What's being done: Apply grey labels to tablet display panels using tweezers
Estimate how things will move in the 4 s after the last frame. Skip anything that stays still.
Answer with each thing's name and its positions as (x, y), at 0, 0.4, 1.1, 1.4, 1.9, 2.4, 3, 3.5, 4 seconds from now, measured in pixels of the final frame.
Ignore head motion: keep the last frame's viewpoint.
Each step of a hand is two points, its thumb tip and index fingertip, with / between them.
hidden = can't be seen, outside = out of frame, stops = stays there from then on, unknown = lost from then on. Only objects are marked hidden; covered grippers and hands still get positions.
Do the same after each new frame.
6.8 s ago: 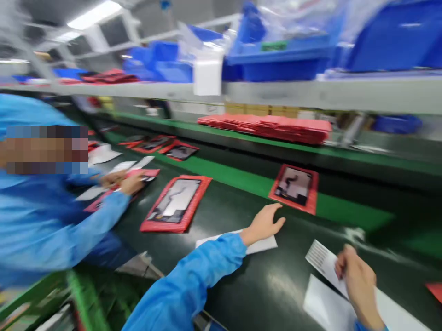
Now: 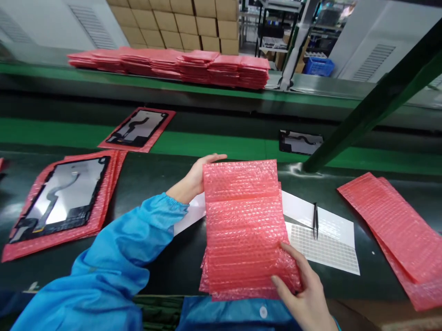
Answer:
stack of pink bubble bags: (245, 230) (248, 235) (249, 235) (251, 239) (254, 243) (244, 244) (241, 244) stops
black tweezers: (316, 221) (316, 221) (313, 215) (306, 217) (299, 210) (316, 203) (336, 202) (350, 207) (336, 205)
white sheet with a few grey labels: (314, 217) (314, 217) (299, 207) (300, 209) (297, 208) (291, 209) (294, 201) (308, 209) (301, 207)
tablet display panel: (301, 142) (301, 142) (301, 142) (301, 142) (301, 142) (301, 142) (301, 142) (301, 142) (245, 138)
left hand: (220, 148)/(228, 157) (249, 197)/(246, 177) (267, 169)/(250, 176) (264, 176)/(245, 185) (265, 177)/(245, 189) (262, 196)/(237, 200) (258, 197)/(242, 197) (258, 191)/(245, 187) (227, 137)/(220, 136)
right hand: (274, 278)/(279, 249) (287, 249)/(287, 234) (298, 208)/(310, 208) (292, 209)/(304, 206) (287, 198)/(297, 203) (300, 212)/(308, 206) (318, 204)/(326, 202) (334, 208)/(339, 204) (315, 206)/(325, 204)

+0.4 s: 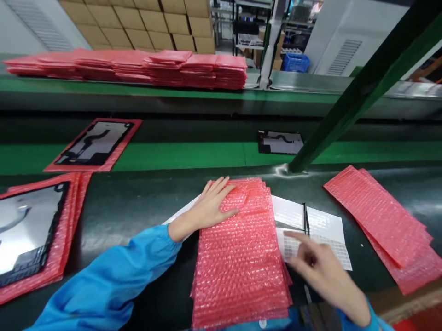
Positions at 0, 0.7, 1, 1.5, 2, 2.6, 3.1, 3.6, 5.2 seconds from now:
stack of pink bubble bags: (240, 253) (241, 251) (243, 256) (246, 261) (236, 264) (233, 265) stops
black tweezers: (306, 220) (303, 215) (296, 218) (288, 214) (305, 203) (324, 199) (337, 202) (324, 202) hidden
white sheet with a few grey labels: (304, 218) (288, 210) (288, 213) (284, 214) (279, 215) (283, 203) (298, 211) (292, 208) (309, 209)
tablet display panel: (280, 143) (280, 143) (280, 143) (280, 143) (280, 143) (280, 143) (280, 143) (229, 143) (225, 251)
left hand: (239, 208)/(234, 185) (255, 175)/(238, 182) (252, 182)/(234, 194) (253, 184)/(233, 199) (251, 205)/(226, 212) (247, 207)/(231, 208) (247, 200)/(233, 196) (210, 144)/(202, 143) (166, 261)/(154, 252)
right hand: (282, 259)/(281, 240) (290, 209)/(300, 208) (283, 211)/(295, 207) (277, 202)/(287, 206) (291, 213)/(298, 206) (308, 203)/(315, 200) (323, 205)/(327, 201) (305, 205)/(314, 201) unknown

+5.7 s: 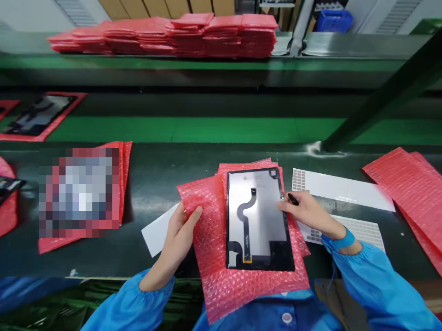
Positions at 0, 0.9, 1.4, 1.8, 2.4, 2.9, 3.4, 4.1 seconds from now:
stack of pink bubble bags: (259, 230) (255, 228) (255, 226) (261, 218) (259, 212) stops
black tweezers: (292, 199) (303, 198) (338, 181) (337, 182) (324, 181) (324, 184) (333, 175) (306, 185)
single pink bubble bag: (242, 244) (251, 233) (251, 230) (257, 222) (256, 213) stops
small grey label: hidden hidden hidden hidden hidden (300, 193) (308, 188) (285, 200)
left hand: (206, 205)/(203, 202) (226, 183)/(220, 172) (229, 180)/(219, 163) (249, 189)/(241, 164) (303, 230)/(296, 200) (304, 232)/(296, 200) (308, 235)/(298, 202) (290, 243)/(288, 214)
right hand: (269, 203)/(292, 210) (288, 193)/(285, 192) (343, 174)/(335, 183) (325, 183)/(323, 186) (313, 180)/(313, 188) (312, 184)/(311, 190) (325, 171)/(322, 181) (301, 181)/(299, 191)

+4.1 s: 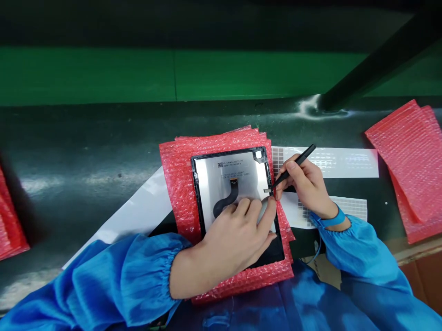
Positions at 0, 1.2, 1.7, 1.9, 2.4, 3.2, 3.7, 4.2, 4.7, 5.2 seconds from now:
black tweezers: (294, 166) (292, 165) (295, 164) (341, 159) (333, 192) (323, 213) (329, 209) (271, 176) (242, 173) (244, 173)
small grey label: hidden hidden hidden hidden hidden hidden (298, 220) (231, 204) (220, 198) (222, 197)
left hand: (271, 230)/(269, 199) (268, 228)/(269, 195) (269, 227)/(269, 195) (268, 226)/(267, 194) (286, 240)/(282, 204) (287, 268)/(288, 222) (291, 281)/(293, 231) (259, 254)/(254, 204) (252, 240)/(258, 210) (248, 237)/(260, 213)
right hand: (287, 163)/(283, 173) (285, 161)/(281, 172) (290, 158)/(284, 170) (329, 156)/(318, 168) (328, 191)/(319, 195) (310, 213)/(304, 217) (323, 205)/(316, 213) (263, 172)/(264, 179) (225, 172)/(236, 180) (227, 172)/(236, 179)

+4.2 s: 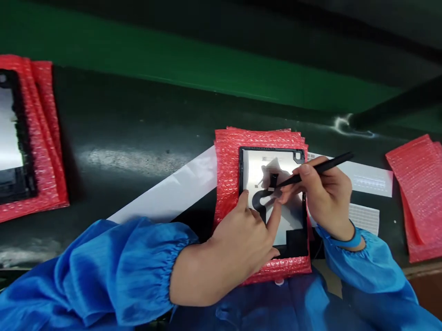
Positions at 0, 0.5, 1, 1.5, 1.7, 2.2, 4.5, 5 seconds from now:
black tweezers: (307, 173) (279, 167) (280, 167) (279, 167) (279, 164) (334, 173) hidden hidden
small grey label: (261, 194) (249, 187) (250, 187) (252, 185) (251, 183) (240, 183) hidden hidden
left hand: (273, 248)/(275, 200) (269, 232)/(277, 206) (267, 229)/(278, 209) (265, 229)/(270, 216) (271, 243)/(271, 212) (222, 190)/(214, 202) unknown
right hand: (303, 168)/(298, 175) (265, 163)/(267, 173) (265, 163)/(267, 173) (264, 165)/(264, 173) (264, 161)/(264, 170) (331, 167)/(320, 175) unknown

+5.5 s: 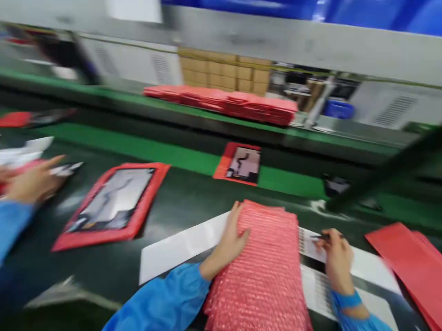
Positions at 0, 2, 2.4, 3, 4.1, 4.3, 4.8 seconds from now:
stack of pink bubble bags: (259, 271) (246, 293) stops
black tweezers: (326, 237) (311, 229) (310, 230) (322, 235) (326, 234) stops
tablet display panel: (349, 191) (306, 180) (295, 192) (255, 232) (255, 253) stops
left hand: (260, 229)/(250, 203) (290, 165)/(286, 162) unknown
right hand: (331, 225)/(322, 226) (313, 221)/(301, 230) (315, 221)/(305, 229) (319, 226)/(312, 236) (318, 227)/(317, 234) stops

